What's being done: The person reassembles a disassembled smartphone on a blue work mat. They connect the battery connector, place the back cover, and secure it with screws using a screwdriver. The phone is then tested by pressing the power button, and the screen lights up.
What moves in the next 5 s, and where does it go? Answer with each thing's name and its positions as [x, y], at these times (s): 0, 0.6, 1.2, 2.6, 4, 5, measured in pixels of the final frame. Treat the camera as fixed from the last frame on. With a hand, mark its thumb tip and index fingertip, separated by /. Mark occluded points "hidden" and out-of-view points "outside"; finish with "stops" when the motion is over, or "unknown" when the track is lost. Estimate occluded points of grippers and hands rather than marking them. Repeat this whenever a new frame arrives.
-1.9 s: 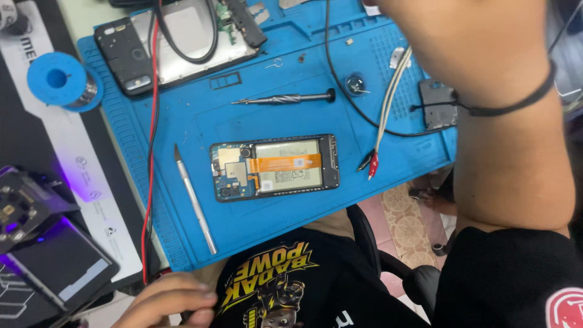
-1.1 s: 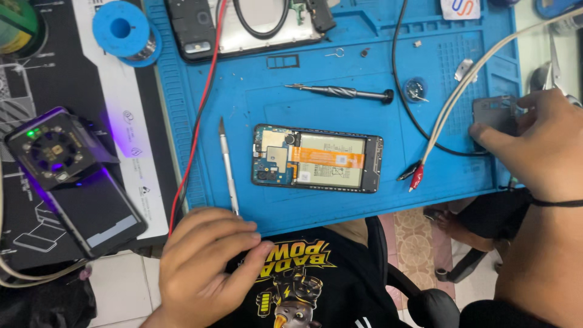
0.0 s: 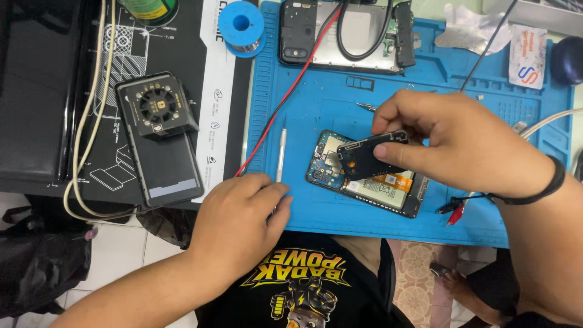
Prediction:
black plastic motherboard cover: [373, 156] [401, 157] [416, 158] [405, 161] [330, 166] [331, 167]
silver craft knife: [281, 157] [282, 165] [247, 109] stops
UV lamp with cooling fan: [159, 108] [159, 108] [159, 108] [208, 49] [190, 36] [190, 36]
left hand: [290, 206]/[288, 192] [274, 194]/[272, 183] [250, 130]/[233, 112] [254, 107]/[230, 51] [334, 232]/[324, 191] [334, 235]/[338, 194]
right hand: [382, 155]/[380, 133] [414, 153]/[409, 134] [429, 151]/[425, 130] [422, 157]/[417, 124] [337, 159]/[329, 136] [357, 174]/[340, 147]

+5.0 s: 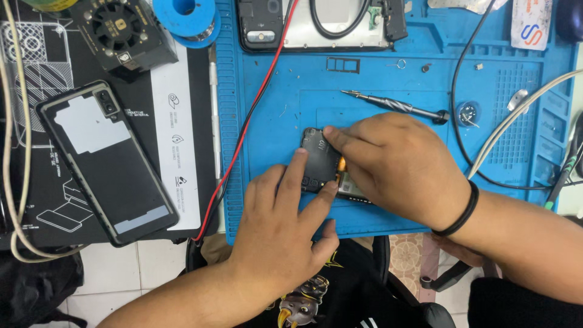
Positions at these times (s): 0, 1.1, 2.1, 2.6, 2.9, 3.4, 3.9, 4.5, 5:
gray precision screwdriver: [398, 107] [391, 134] [382, 199] [416, 206] [391, 155] [356, 143] hidden hidden hidden
left hand: [330, 226]/[330, 185] [318, 173]/[318, 152] [318, 199]/[322, 184] [330, 224]/[315, 164] [346, 228]/[318, 155] [353, 232]/[327, 157] [351, 232]/[327, 157] stops
right hand: [348, 160]/[327, 134] [411, 145]/[416, 133] [391, 209]/[387, 194] [421, 219]/[423, 197] [420, 175]/[421, 157] [392, 168]/[389, 147] [362, 165]/[344, 130] [361, 162]/[361, 134] [367, 161]/[353, 131]

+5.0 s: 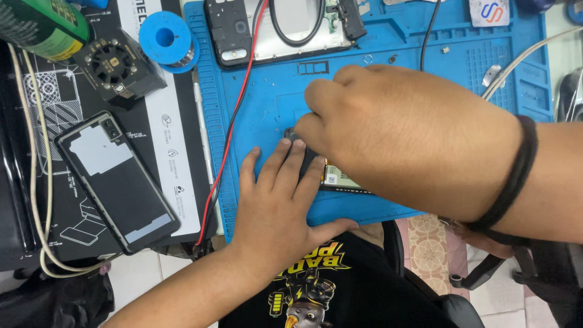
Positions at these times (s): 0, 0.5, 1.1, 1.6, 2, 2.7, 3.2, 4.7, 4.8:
gray precision screwdriver: hidden [329, 141] [401, 174] [410, 182] [399, 181] [382, 199] [387, 198] stops
left hand: [350, 227]/[318, 158] [340, 198]/[311, 154] [339, 196]/[332, 178] [328, 201]/[323, 188] [328, 206]/[324, 196] [315, 227]/[316, 211] [319, 228]/[320, 213] [317, 224]/[313, 214] [318, 224]/[313, 215]
right hand: [356, 153]/[339, 127] [345, 148]/[352, 123] [427, 192]/[438, 171] [425, 193]/[445, 167] [419, 179]/[422, 166] [402, 197]/[403, 184] [407, 195]/[408, 182] [406, 201]/[417, 186] [405, 203]/[417, 188]

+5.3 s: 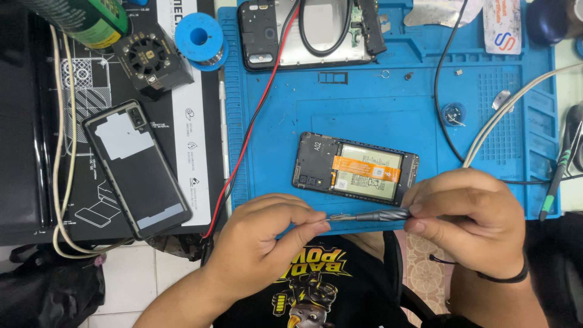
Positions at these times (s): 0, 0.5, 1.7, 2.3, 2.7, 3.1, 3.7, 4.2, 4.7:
gray precision screwdriver: [388, 215] [396, 210] [339, 140] [347, 135] [343, 137] [341, 138] [339, 139] [381, 178] [377, 197]
left hand: [319, 229]/[315, 222] [327, 227]/[321, 192] [362, 222]/[329, 152] [360, 223]/[325, 152] [361, 222]/[325, 150] [362, 219]/[324, 149] [347, 191]/[321, 143] [330, 186]/[329, 174] [295, 205]/[300, 191]
right hand: [409, 222]/[421, 209] [422, 215]/[440, 194] [354, 139]/[370, 119] [366, 146]/[388, 122] [370, 149]/[374, 118] [366, 145]/[369, 120] [363, 143]/[372, 123] [399, 198]/[405, 177] [387, 207]/[405, 186]

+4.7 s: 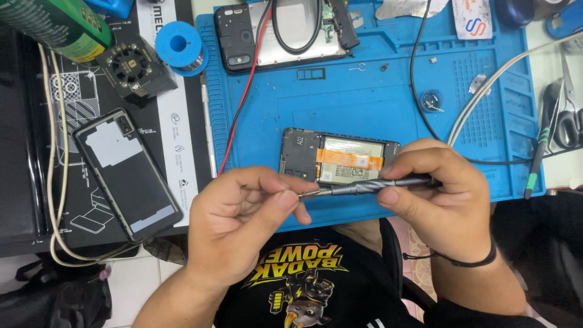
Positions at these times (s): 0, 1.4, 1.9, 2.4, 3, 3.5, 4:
gray precision screwdriver: [367, 187] [372, 182] [312, 151] [305, 151] [297, 151] [302, 156] [307, 160]
left hand: [285, 200]/[289, 186] [306, 223]/[281, 177] [328, 219]/[291, 171] [331, 218]/[295, 171] [336, 228]/[300, 188] [335, 230]/[303, 195] [337, 229]/[306, 194]
right hand: [378, 197]/[393, 174] [386, 190]/[390, 165] [328, 161]/[339, 147] [309, 159]/[313, 141] [330, 165]/[327, 141] [351, 171]/[330, 145] [343, 172]/[337, 147]

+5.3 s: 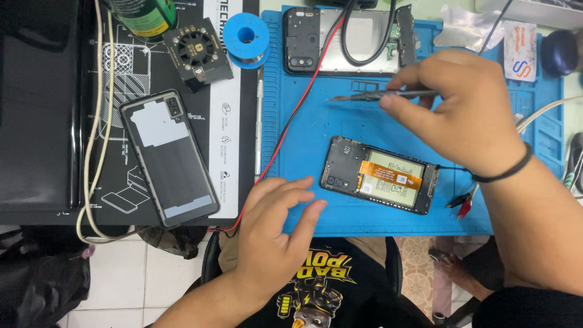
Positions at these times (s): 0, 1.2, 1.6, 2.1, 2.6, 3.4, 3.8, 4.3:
gray precision screwdriver: [383, 95] [419, 191] [412, 200] [378, 193] hidden hidden hidden [350, 200]
left hand: [325, 208]/[310, 192] [345, 207]/[340, 196] [348, 220]/[345, 183] [333, 201]/[301, 129] [337, 198]/[305, 129] [336, 200]/[305, 135] [335, 202]/[304, 136] [335, 202]/[292, 136]
right hand: [389, 108]/[397, 91] [430, 200]/[435, 183] [430, 200]/[430, 187] [400, 206]/[413, 199] [387, 210]/[383, 188] [399, 213]/[389, 195] [404, 208]/[394, 196] [395, 227]/[389, 211]

